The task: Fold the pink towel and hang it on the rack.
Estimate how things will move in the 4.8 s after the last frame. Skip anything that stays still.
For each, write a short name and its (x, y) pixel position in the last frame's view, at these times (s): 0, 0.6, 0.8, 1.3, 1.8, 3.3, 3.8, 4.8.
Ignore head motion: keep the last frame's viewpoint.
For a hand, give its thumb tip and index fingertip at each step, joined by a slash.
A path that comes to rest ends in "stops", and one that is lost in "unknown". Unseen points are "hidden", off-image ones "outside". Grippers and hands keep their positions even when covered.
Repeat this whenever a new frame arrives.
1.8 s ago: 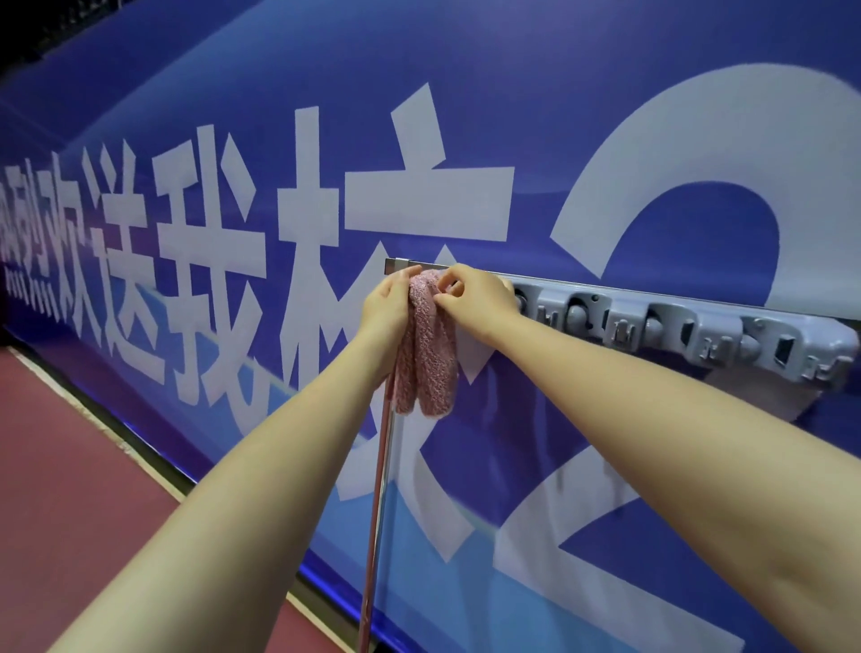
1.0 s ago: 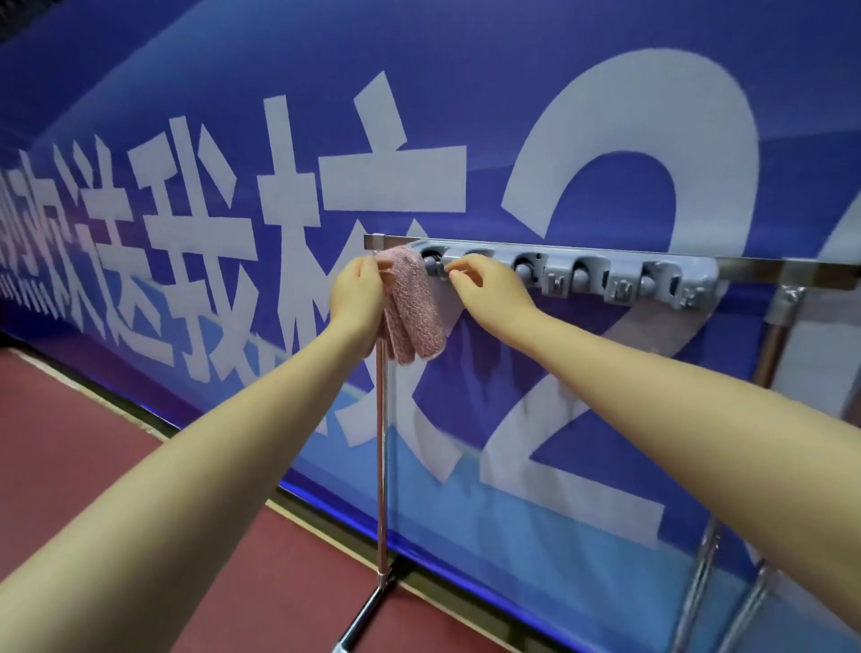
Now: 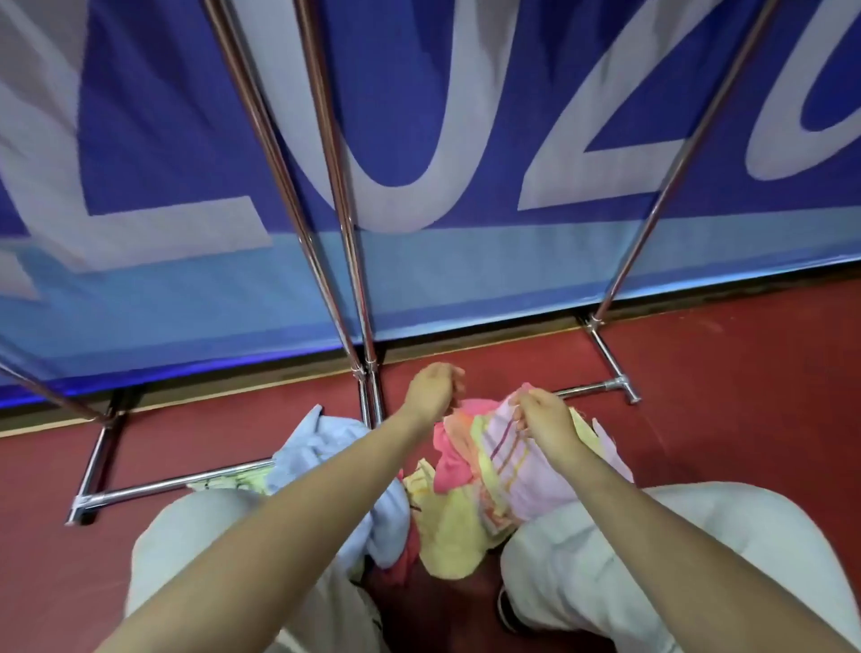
light pink striped towel: (527, 464) (527, 464) (526, 457) (527, 457) (528, 421) (477, 535) (452, 512) (458, 536)
left hand: (445, 374)/(463, 379) (475, 420)/(483, 422) (492, 414)/(489, 414) (503, 407)/(509, 415) (467, 378)/(478, 376) (435, 446)/(453, 451) (348, 415)/(367, 423) (429, 428)/(438, 406)
right hand: (524, 403)/(511, 410) (556, 429)/(551, 438) (555, 420)/(551, 429) (543, 409)/(541, 421) (540, 362)/(530, 363) (464, 456)/(463, 467) (500, 475)/(497, 481) (464, 442)/(458, 453)

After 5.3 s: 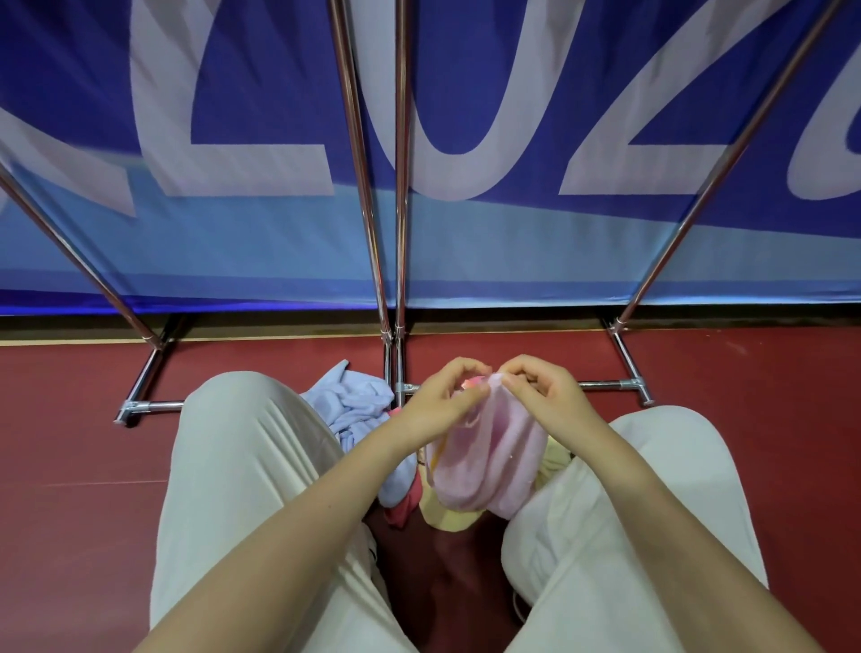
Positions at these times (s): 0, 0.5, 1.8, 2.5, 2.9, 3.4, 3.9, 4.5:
light pink striped towel: (487, 447) (486, 452) (445, 416) (444, 412) (449, 416) (458, 433) (486, 451) (458, 423)
left hand: (488, 383)/(491, 374) (483, 386)/(480, 389) (379, 326)/(388, 324) (337, 324)/(349, 319) (326, 316)/(336, 310) (434, 353)/(439, 344) (486, 381)/(498, 386) (419, 347)/(423, 355)
right hand: (502, 377)/(492, 382) (510, 385)/(502, 386) (502, 401)/(509, 406) (518, 375)/(511, 381) (502, 388)/(502, 395) (500, 363)/(492, 372) (513, 368)/(501, 368) (492, 394)/(486, 404)

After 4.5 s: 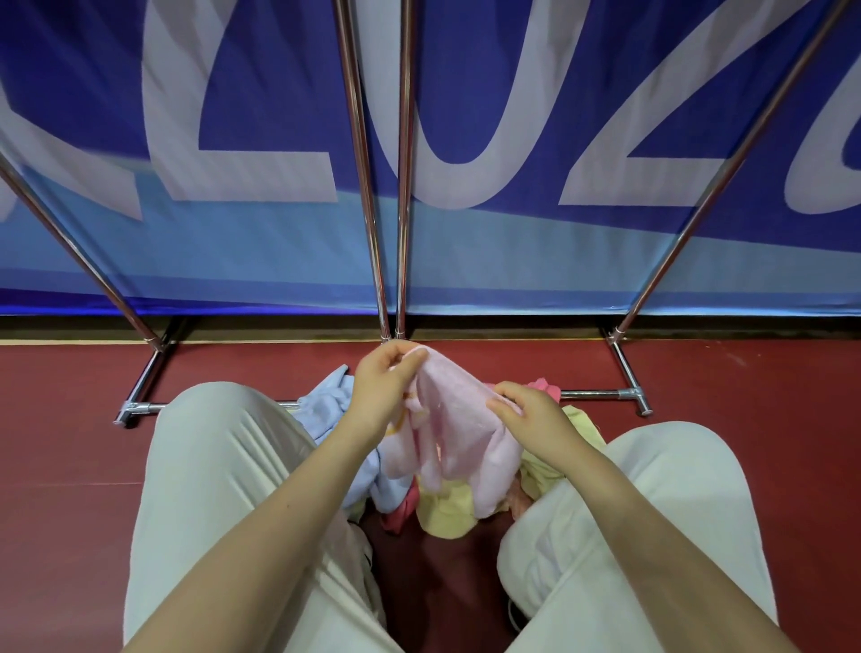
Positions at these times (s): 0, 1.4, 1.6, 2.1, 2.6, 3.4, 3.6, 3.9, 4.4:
light pink striped towel: (455, 428) (451, 438) (433, 417) (459, 434) (473, 442) (461, 427) (458, 423) (465, 419) (471, 434)
left hand: (418, 352)/(422, 360) (430, 350)/(434, 347) (443, 345)/(444, 340) (447, 345)/(463, 348) (467, 355)/(485, 356) (447, 350)/(455, 356) (454, 351)/(468, 347) (460, 351)/(476, 345) (461, 352)/(476, 354)
right hand: (489, 400)/(484, 410) (470, 374)/(462, 360) (465, 374)/(454, 367) (463, 364)/(469, 370) (481, 367)/(493, 374) (471, 366)/(480, 372) (470, 357)/(476, 363) (479, 347)/(485, 356) (478, 352)/(474, 357)

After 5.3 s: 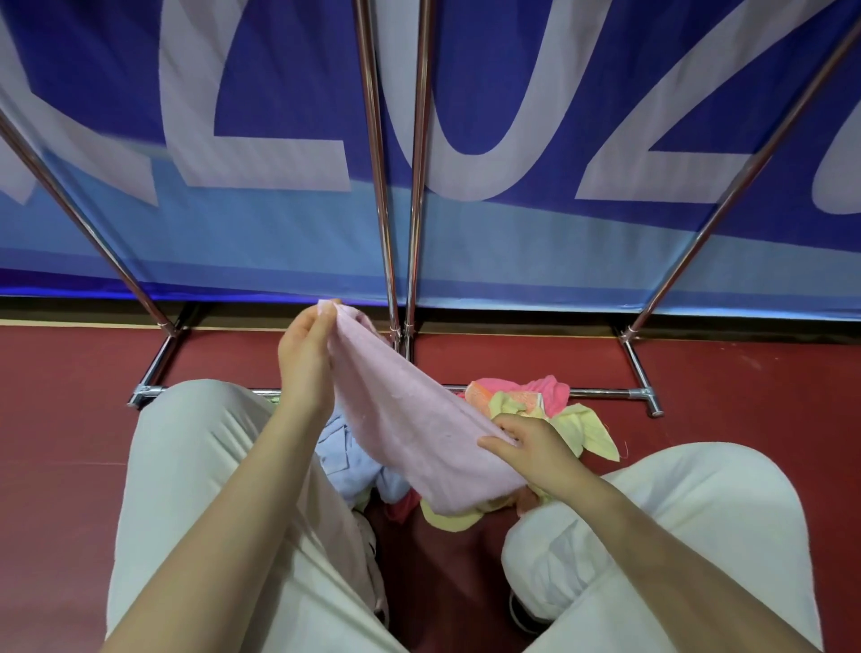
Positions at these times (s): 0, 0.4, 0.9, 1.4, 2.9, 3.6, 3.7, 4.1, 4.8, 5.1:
light pink striped towel: (414, 420) (409, 391) (435, 406) (465, 395) (464, 407) (467, 416) (467, 415) (466, 414) (472, 425) (471, 422)
left hand: (332, 307)/(354, 320) (341, 304)/(348, 307) (352, 314)/(360, 312) (342, 318)/(348, 319) (427, 332)/(432, 345) (452, 331)/(468, 334) (453, 340)/(468, 343) (473, 348)/(477, 347) (472, 349)/(490, 347) (483, 340)/(500, 348)
right hand: (479, 437)/(512, 448) (504, 413)/(509, 396) (533, 408)/(539, 416) (575, 355)/(574, 349) (516, 352)/(510, 336) (489, 340)/(473, 322) (488, 340)/(471, 329) (482, 351)/(472, 338) (490, 347)/(490, 350) (494, 343)/(496, 350)

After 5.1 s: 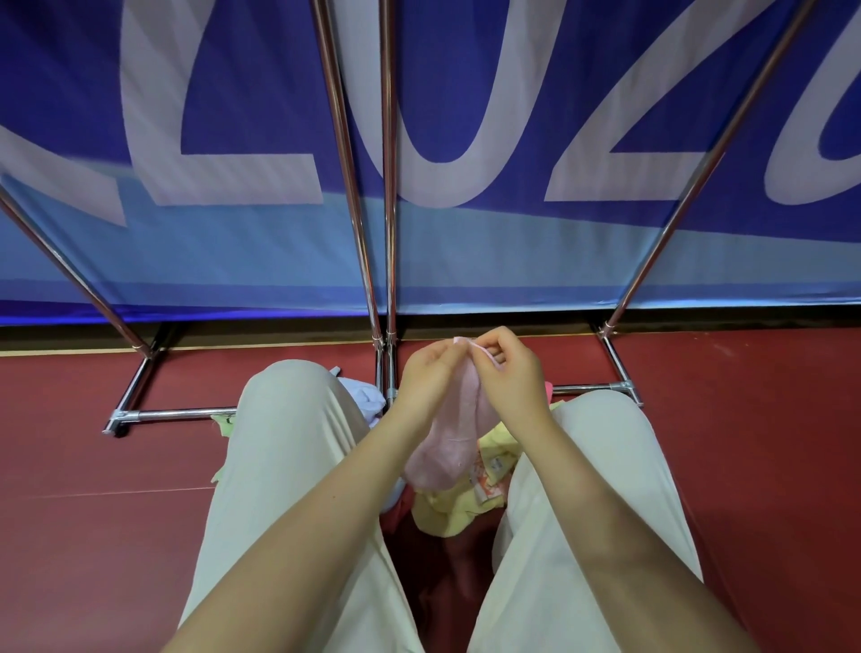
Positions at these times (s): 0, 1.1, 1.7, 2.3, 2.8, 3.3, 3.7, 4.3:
light pink striped towel: (452, 424) (437, 410) (428, 409) (442, 415) (447, 408) (441, 406) (448, 421) (456, 424)
left hand: (459, 343)/(476, 350) (401, 346)/(416, 349) (384, 344)/(403, 344) (398, 354)/(414, 351) (410, 344)/(421, 329) (419, 340)/(433, 334) (435, 347)/(446, 342) (456, 343)/(467, 336)
right hand: (470, 345)/(473, 352) (465, 384)/(471, 368) (484, 367)/(489, 373) (485, 350)/(492, 358) (475, 341)/(477, 351) (443, 348)/(431, 343) (449, 357)/(443, 346) (468, 339)/(479, 321)

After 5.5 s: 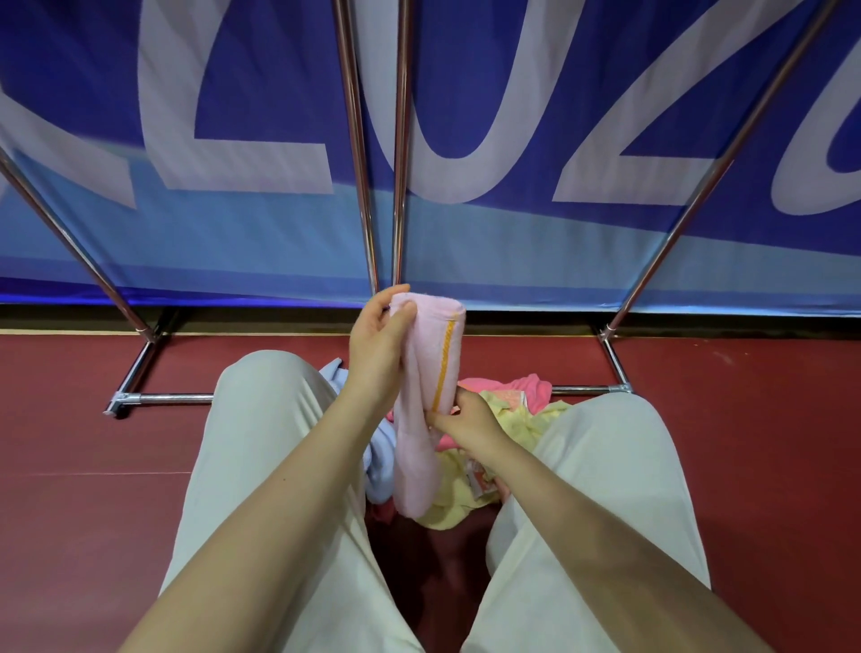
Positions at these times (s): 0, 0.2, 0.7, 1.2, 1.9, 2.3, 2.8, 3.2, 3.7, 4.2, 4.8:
light pink striped towel: (422, 397) (412, 382) (418, 402) (405, 306) (167, 17) outside outside outside outside outside outside
left hand: (413, 305)/(412, 290) (356, 292)/(353, 280) (329, 299)/(326, 290) (279, 193)/(279, 185) outside outside outside unknown
right hand: (416, 414)/(425, 406) (428, 398)/(438, 391) (430, 405)/(444, 418) (430, 286)/(427, 306) outside outside outside outside outside outside outside

